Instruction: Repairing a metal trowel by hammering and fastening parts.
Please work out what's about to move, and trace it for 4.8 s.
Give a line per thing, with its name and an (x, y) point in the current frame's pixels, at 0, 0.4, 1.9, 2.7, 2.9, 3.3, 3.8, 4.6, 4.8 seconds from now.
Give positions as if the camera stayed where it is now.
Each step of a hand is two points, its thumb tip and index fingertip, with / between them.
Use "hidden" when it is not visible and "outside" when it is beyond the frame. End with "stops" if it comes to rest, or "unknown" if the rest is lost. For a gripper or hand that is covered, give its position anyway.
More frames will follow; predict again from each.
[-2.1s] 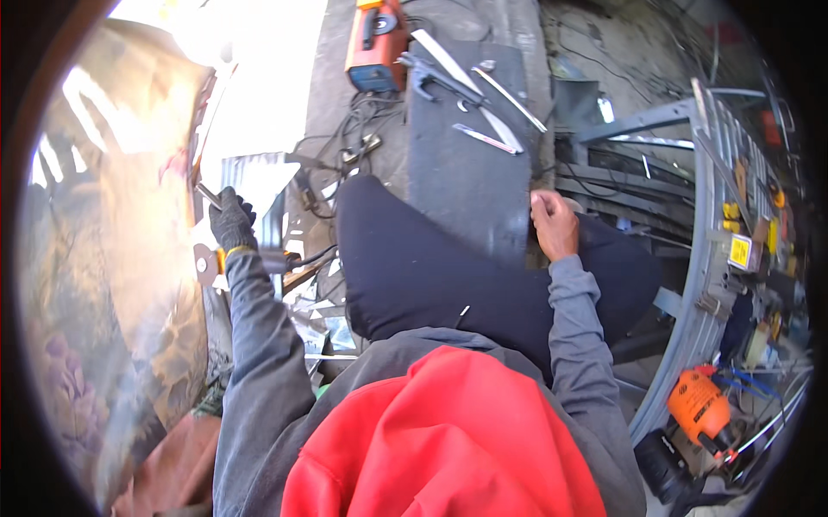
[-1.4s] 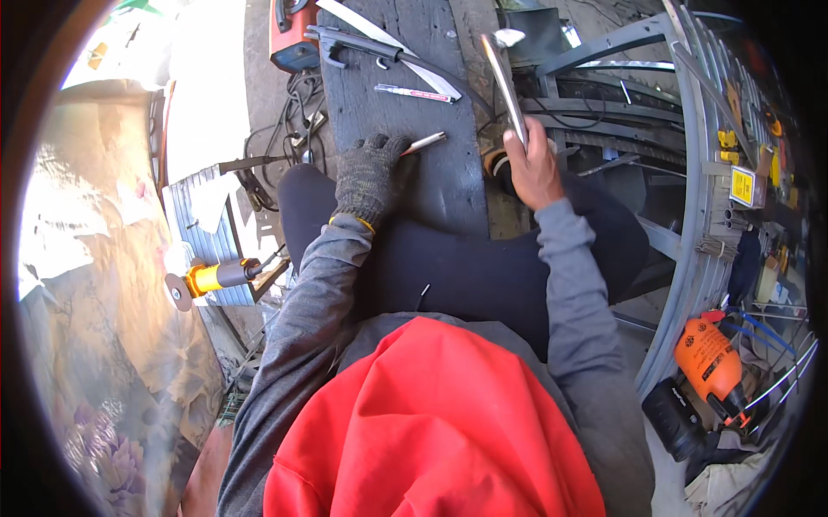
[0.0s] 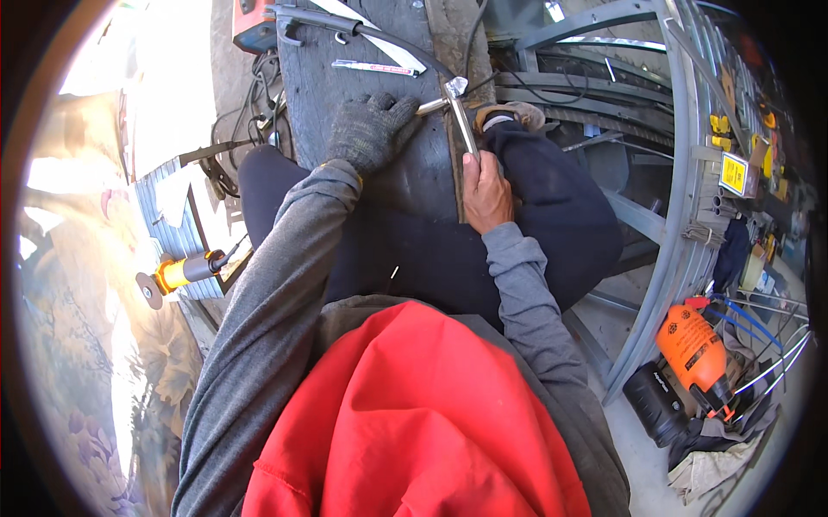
steel claw hammer: (463, 123) (466, 121) (472, 122) (497, 115) (475, 124) (467, 123) (461, 130) (459, 130) (494, 120)
right hand: (466, 159)/(475, 156) (472, 157)/(479, 152) (470, 161)/(480, 153) (486, 156)/(492, 149) (476, 160)/(483, 157) (470, 158)/(478, 158) (465, 160)/(474, 163) (465, 162)/(476, 161) (472, 158)/(482, 161)

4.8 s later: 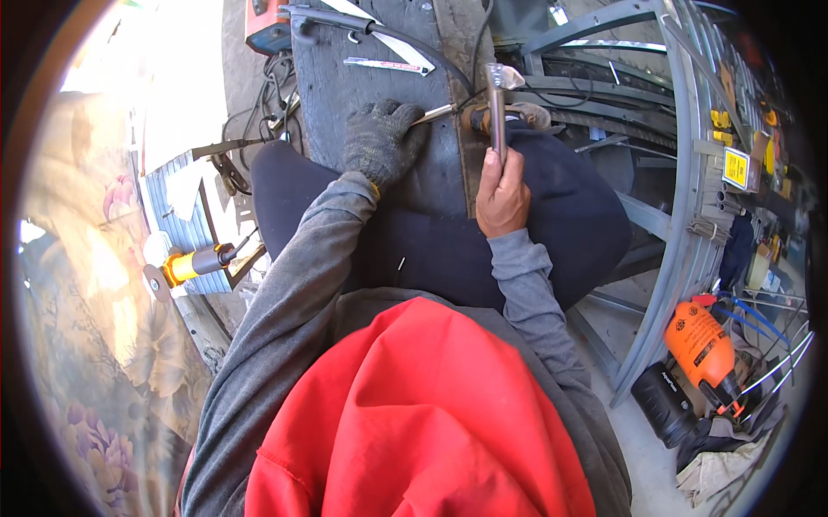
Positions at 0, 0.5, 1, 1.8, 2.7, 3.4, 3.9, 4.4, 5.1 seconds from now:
steel claw hammer: (498, 116) (495, 119) (473, 125) (468, 124) (476, 129) (477, 127) (478, 131) (505, 120) (484, 133)

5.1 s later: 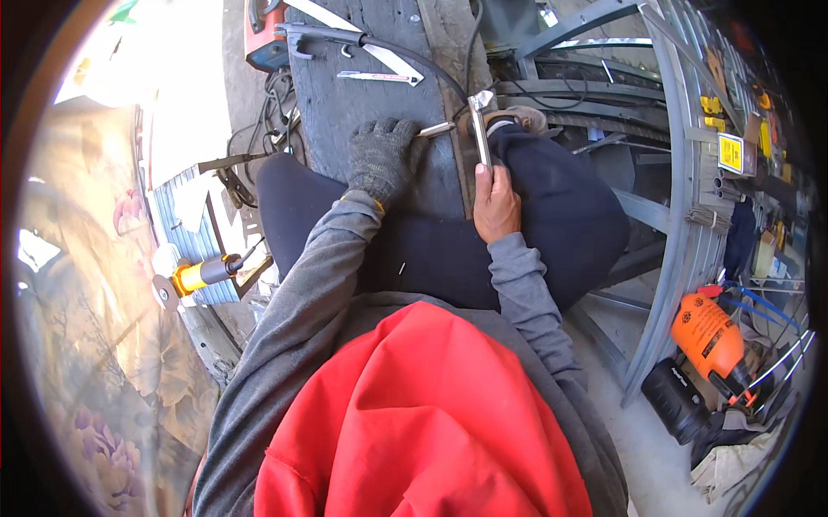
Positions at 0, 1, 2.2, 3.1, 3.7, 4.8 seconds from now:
steel claw hammer: (480, 137) (469, 135) (456, 147) (468, 129) (465, 130) (508, 132)
right hand: (479, 169)/(485, 174) (469, 172)/(479, 171) (471, 175)/(479, 176) (469, 161)/(479, 168) (466, 163)/(475, 170) (497, 169)/(502, 165)

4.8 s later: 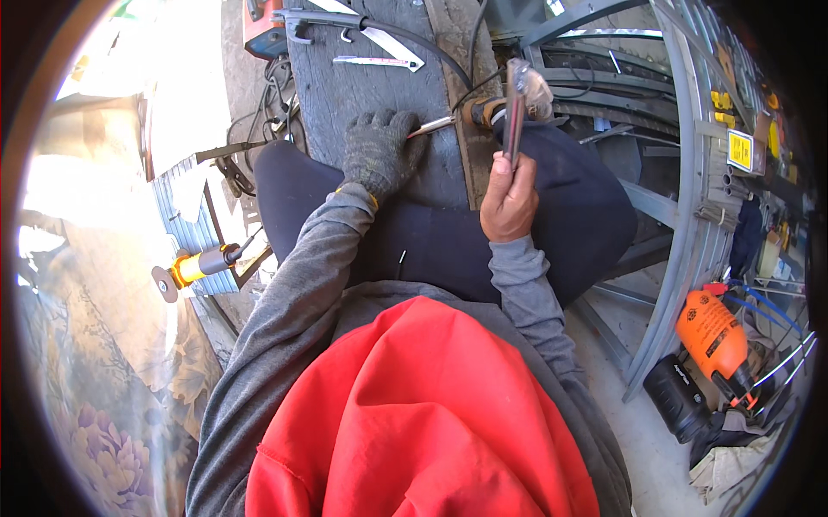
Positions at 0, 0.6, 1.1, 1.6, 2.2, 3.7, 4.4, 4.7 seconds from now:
steel claw hammer: (514, 119) (468, 130) (487, 116) (471, 123) (461, 125) (450, 122) (451, 101) (477, 107)
short shiny metal tube: (427, 128) (428, 123) (424, 114) (425, 122) (423, 122) (407, 102) (436, 113) (452, 120)
left hand: (419, 138)/(412, 124) (422, 135)/(413, 122) (417, 125)/(412, 110) (419, 133)/(414, 119) (420, 133)/(412, 118) (324, 89)/(305, 93) (298, 135)/(305, 140) (337, 184)/(339, 184)
right hand: (501, 157)/(507, 153) (470, 163)/(482, 173) (483, 152)/(489, 157) (473, 157)/(484, 168) (467, 159)/(479, 168) (459, 147)/(465, 158) (423, 141)/(457, 128) (437, 145)/(473, 132)

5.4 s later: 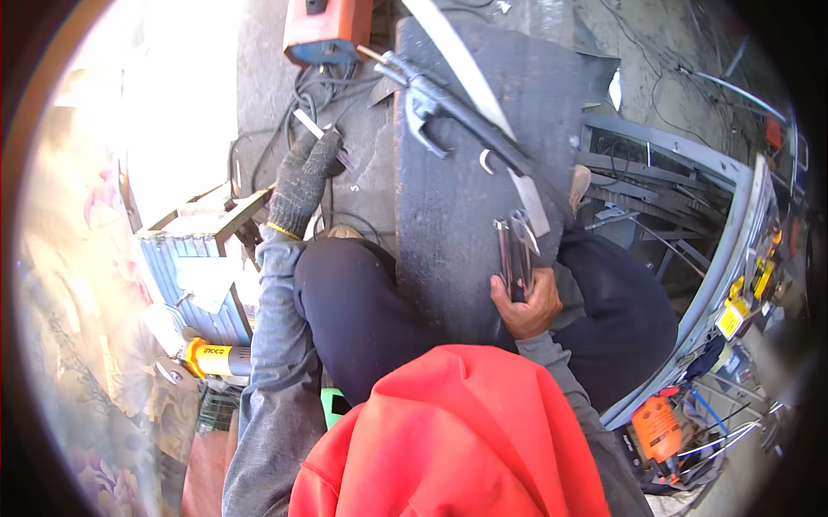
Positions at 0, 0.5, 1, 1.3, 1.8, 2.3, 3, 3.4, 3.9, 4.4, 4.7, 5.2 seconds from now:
steel claw hammer: (523, 252) (541, 245) (582, 286) (576, 281) (578, 264) (582, 267) (548, 269) (537, 262) (547, 271) (529, 258) (531, 255) (559, 263)
short shiny metal tube: (505, 257) (513, 247) (532, 290) (533, 351) (536, 411) (522, 318) (484, 244) (471, 229) (476, 228) (470, 227) (469, 230) (498, 238)
white and red marker pen: (323, 138) (538, 113) (535, 100) stops
left hand: (333, 138)/(341, 141) (509, 109)/(507, 84) (550, 336)/(548, 307) (561, 382)/(568, 356) (563, 421)/(590, 410) (550, 360)/(558, 325) (508, 277)/(476, 269) (489, 261)/(458, 233) (496, 268)/(461, 241) (487, 265)/(461, 239) (480, 273)/(460, 251) (500, 262)/(506, 240)
right hand: (495, 279)/(526, 280) (508, 282)/(526, 277) (523, 335)/(538, 318) (561, 329)/(527, 317) (568, 307)/(524, 303) (567, 303)/(536, 305) (547, 306)/(534, 298) (535, 298)/(527, 295) (535, 305)/(530, 299) (516, 296)/(516, 298) (525, 293)/(518, 293) (551, 295)/(535, 294)

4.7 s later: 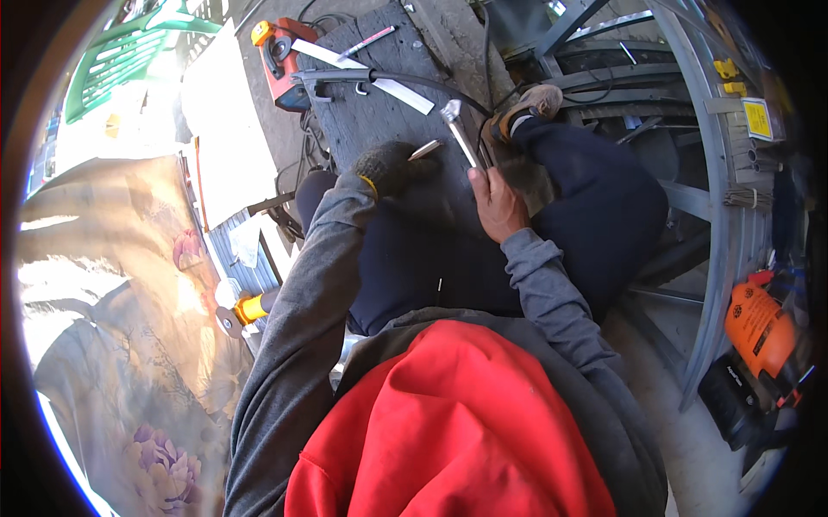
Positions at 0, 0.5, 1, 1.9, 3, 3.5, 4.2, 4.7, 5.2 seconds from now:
steel claw hammer: (463, 142) (493, 137) (483, 135) (473, 156) (479, 142) (472, 156) (471, 156) (475, 155) (493, 149)
short shiny metal tube: (419, 154) (435, 145) (433, 141) (435, 149) (436, 154) stops
left hand: (431, 177)/(420, 173) (432, 156)/(428, 138) (425, 153)/(425, 134) (428, 156)/(427, 139) (438, 161)/(426, 148) (438, 159)/(429, 151) (439, 161)/(432, 148) (440, 162)/(432, 149) (436, 166)/(429, 155)
right hand: (472, 175)/(485, 188) (497, 166)/(501, 183) (488, 171)/(500, 178) (478, 183)/(494, 193) (484, 182)/(494, 189) (484, 182)/(495, 191) (478, 186)/(493, 195) (478, 183)/(493, 193) (491, 185)/(498, 187)

